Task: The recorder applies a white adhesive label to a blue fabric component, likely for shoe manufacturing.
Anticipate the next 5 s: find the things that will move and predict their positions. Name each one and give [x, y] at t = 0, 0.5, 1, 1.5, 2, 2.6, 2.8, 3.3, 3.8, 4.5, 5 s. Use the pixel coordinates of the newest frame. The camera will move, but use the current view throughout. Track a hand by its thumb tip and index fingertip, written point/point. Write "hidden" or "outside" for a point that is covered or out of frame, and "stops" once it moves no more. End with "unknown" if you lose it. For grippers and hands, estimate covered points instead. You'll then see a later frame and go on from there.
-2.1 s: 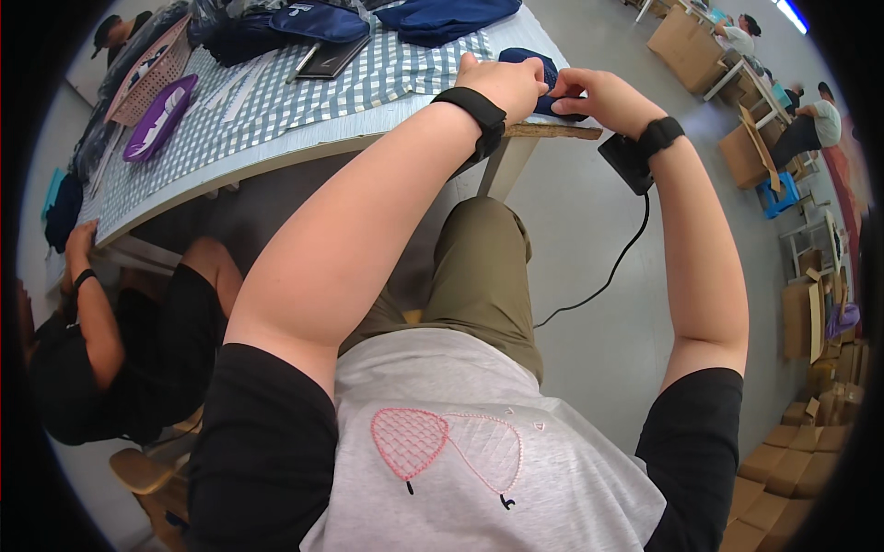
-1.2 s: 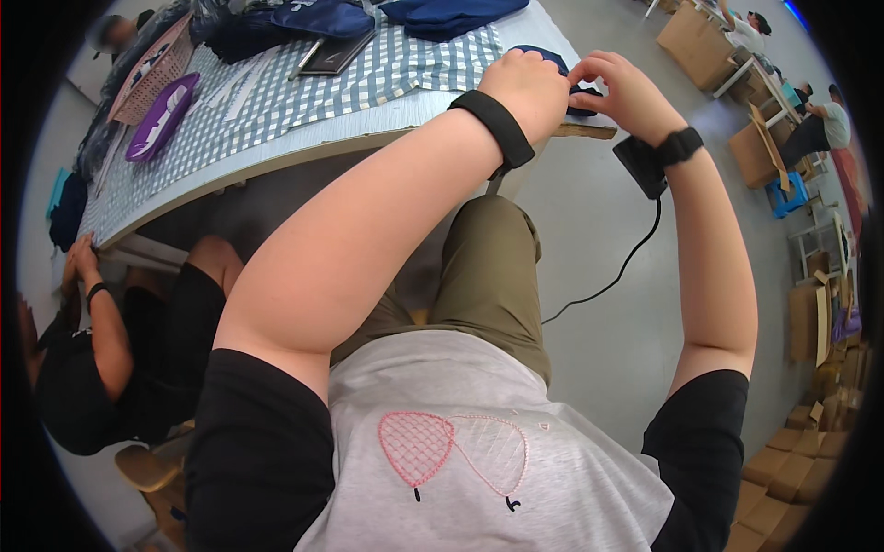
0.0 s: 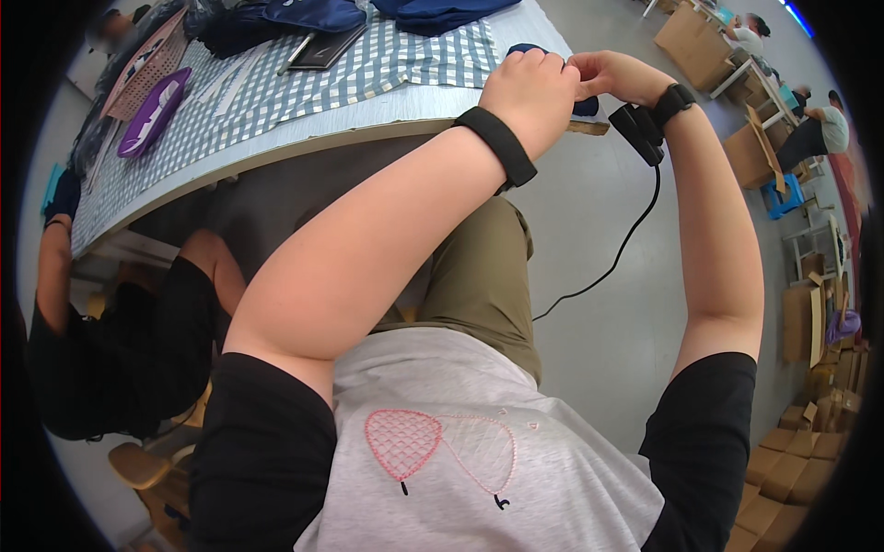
navy blue cloth: [580, 94] [580, 98] [572, 97] [575, 102] [573, 101] [560, 91] [567, 93] [563, 92] [557, 97] [555, 88] [543, 89]
left hand: [560, 92]/[565, 80] [555, 91]/[558, 88] [554, 92]/[545, 81] [555, 94]/[556, 84] [556, 96]/[552, 87] [547, 92]/[540, 80] [553, 91]/[550, 72] [551, 93]/[537, 81] [545, 91]/[536, 73] [536, 93]/[531, 76] [531, 89]/[520, 72]
right hand: [570, 93]/[568, 86] [580, 111]/[582, 88] [581, 93]/[577, 79] [575, 96]/[572, 88] [578, 98]/[580, 84] [576, 92]/[577, 77] [575, 92]/[572, 80] [568, 92]/[568, 82] [568, 93]/[567, 84] [565, 100]/[561, 74] [556, 96]/[553, 79]

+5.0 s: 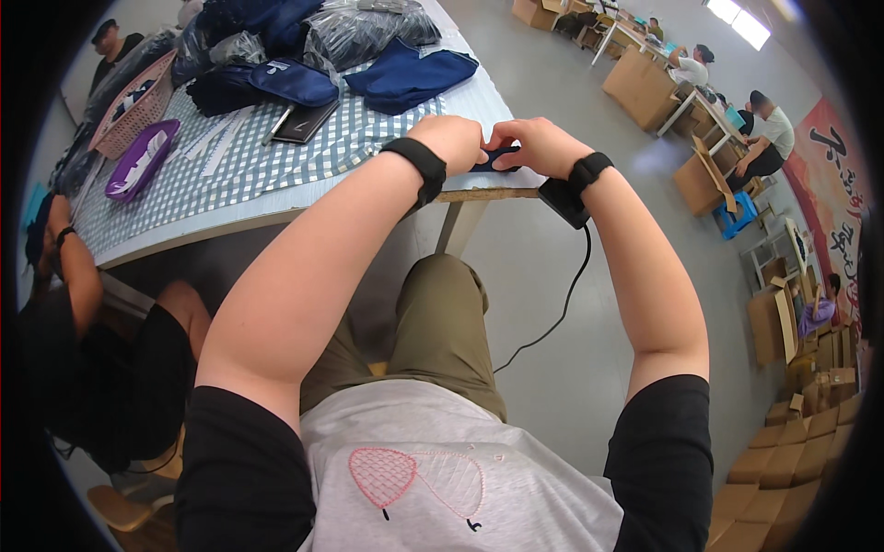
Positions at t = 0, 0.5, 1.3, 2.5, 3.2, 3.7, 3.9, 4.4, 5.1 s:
navy blue cloth: [493, 159] [500, 162] [479, 156] [494, 150] [494, 165] [496, 173] [494, 180] [499, 189] [404, 226]
left hand: [483, 160]/[473, 145] [479, 169]/[485, 151] [475, 153]/[470, 145] [475, 154]/[474, 147] [479, 177]/[471, 161] [473, 182]/[474, 167] [479, 192]/[478, 171] [467, 211]/[482, 162] [380, 252]/[392, 173]
right hand: [505, 165]/[502, 149] [497, 162]/[494, 156] [495, 162]/[494, 144] [487, 168]/[487, 142] [488, 184]/[491, 157] [493, 191]/[493, 166] [495, 198]/[495, 171] [497, 218]/[505, 167] [402, 253]/[413, 198]

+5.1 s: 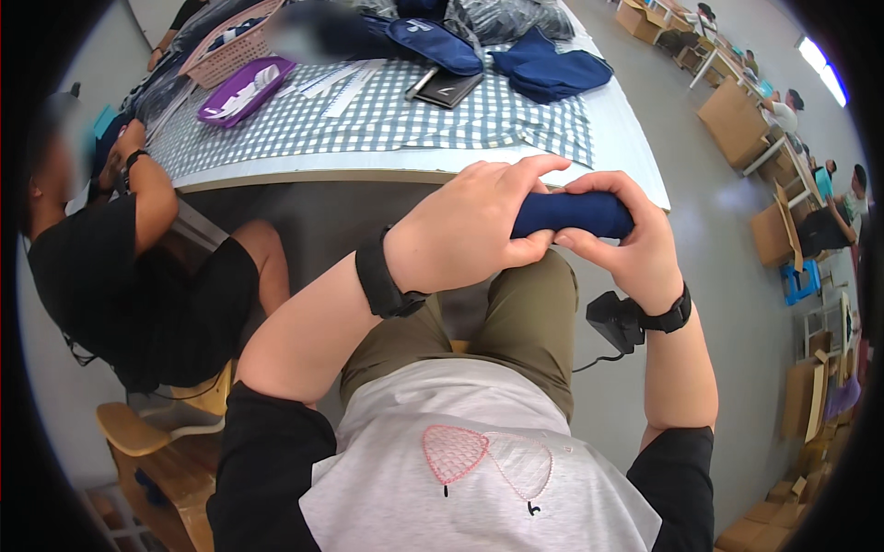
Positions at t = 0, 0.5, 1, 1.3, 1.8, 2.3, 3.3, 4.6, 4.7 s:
navy blue cloth: [569, 215] [548, 213] [577, 233] [603, 247] [607, 245] [638, 223] [587, 225] [655, 193] [656, 193]
navy eye mask with black straps: [435, 46] [435, 46] [442, 47] [442, 23] outside [528, 127] [598, 120] [586, 172] [585, 172]
left hand: [538, 234]/[570, 162] [526, 228]/[542, 168] [406, 57]/[413, 62] [409, 32]/[430, 19] outside [559, 88]/[578, 87] [570, 108]/[552, 55] [553, 113]/[564, 137] [551, 111]/[563, 136]
right hand: [563, 241]/[581, 192] [552, 235]/[563, 192] [579, 249]/[588, 213] [603, 260]/[612, 228] [609, 260]/[619, 224] [642, 243]/[655, 195] [590, 246]/[598, 207] [695, 206]/[658, 172] [696, 205]/[659, 171]

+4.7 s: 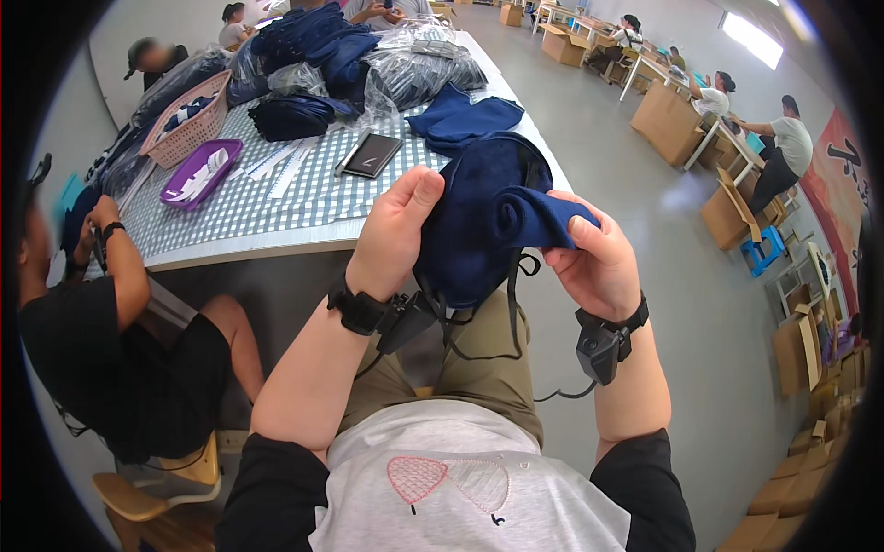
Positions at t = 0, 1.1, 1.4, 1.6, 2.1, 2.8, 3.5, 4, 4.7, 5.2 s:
navy blue cloth: [543, 221] [539, 207] [544, 207] [550, 203] [532, 201] [509, 220] [558, 173] [595, 169] [596, 173] [587, 176]
navy eye mask with black straps: [478, 218] [472, 226] [475, 221] [481, 217] [470, 213] [447, 195] [494, 200] [533, 199] [534, 200] [536, 211]
left hand: [441, 173]/[459, 190] [439, 218]/[443, 215] [442, 226]/[445, 218] [440, 235]/[442, 235] [434, 223]/[425, 212] [492, 253]/[485, 216] [481, 294]/[481, 304] [479, 318]/[482, 305] [493, 348]/[500, 340] [495, 348]/[521, 350]
right hand: [579, 221]/[546, 200] [571, 205]/[541, 192] [577, 203]/[546, 189] [580, 201]/[550, 186] [563, 202]/[539, 185] [544, 218]/[520, 202] [594, 185]/[578, 180] [623, 181]/[612, 175] [624, 183]/[611, 176] [613, 186]/[598, 176]

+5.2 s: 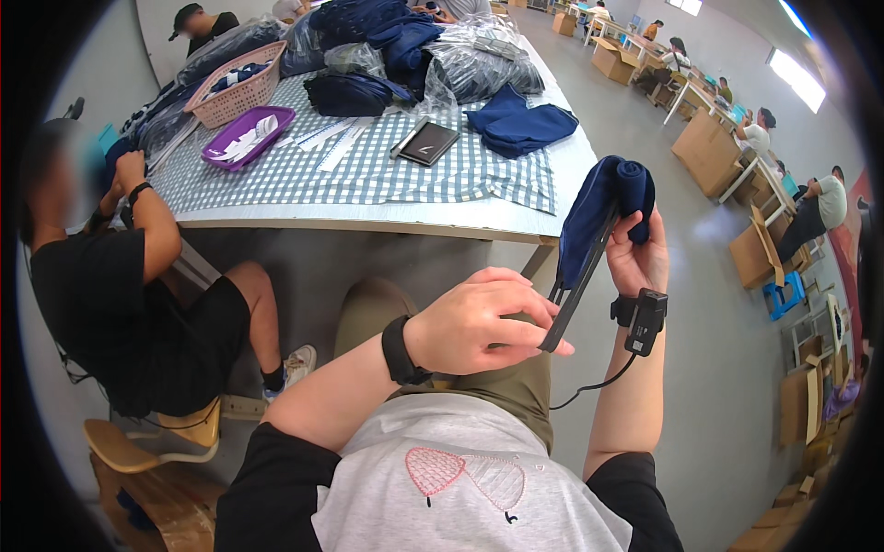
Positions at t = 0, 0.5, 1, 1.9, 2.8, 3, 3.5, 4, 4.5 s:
navy blue cloth: [634, 195] [605, 185] [596, 185] [613, 176] [605, 211] [606, 206] [588, 199] [576, 207] [583, 215]
navy eye mask with black straps: [590, 221] [571, 208] [572, 201] [574, 200] [588, 230] [588, 230] [588, 230] [588, 230] [583, 207]
left hand: [531, 347]/[557, 352] [553, 287]/[559, 252] [580, 218]/[583, 198] [567, 207]/[571, 193] [595, 225]/[618, 197] [592, 216]/[611, 188] [583, 198]/[584, 186] [566, 206]/[565, 197] [566, 230]/[570, 221]
right hand: [657, 208]/[644, 196] [624, 184]/[616, 185] [604, 172]/[597, 178] [626, 171]/[619, 170] [625, 198]/[616, 188] [629, 191]/[619, 184] [595, 215]/[602, 191] [579, 216]/[579, 202] [581, 217]/[580, 205]

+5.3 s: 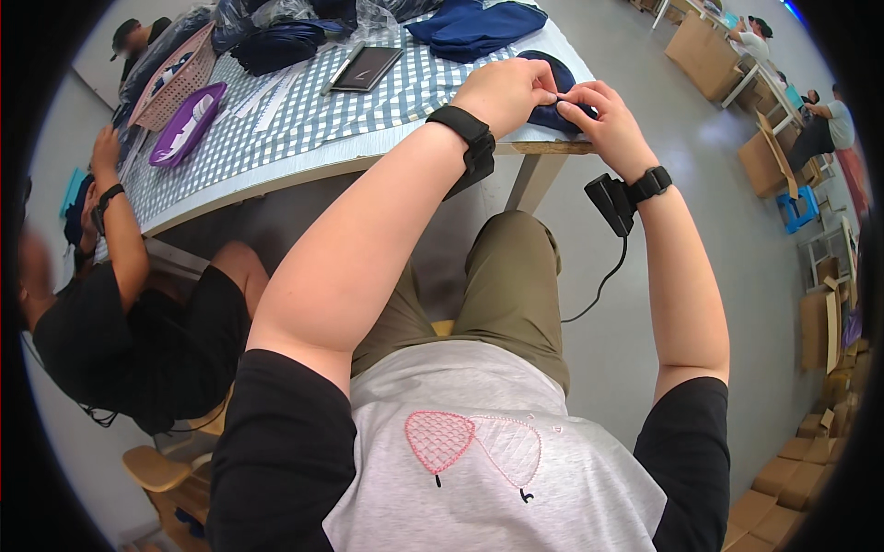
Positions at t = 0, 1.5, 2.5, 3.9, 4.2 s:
navy blue cloth: [558, 108] [562, 106] [563, 110] [571, 120] [577, 121]
navy eye mask with black straps: [550, 92] [563, 105] [570, 93] [599, 96] [604, 94]
left hand: [554, 96]/[548, 94] [548, 91]/[550, 92] [548, 117]/[547, 97] [559, 133]/[570, 87] [565, 133]/[576, 88]
right hand: [566, 105]/[567, 101] [561, 90]/[565, 94] [574, 122]/[572, 91] [583, 136]/[569, 114] [587, 138]/[576, 117]

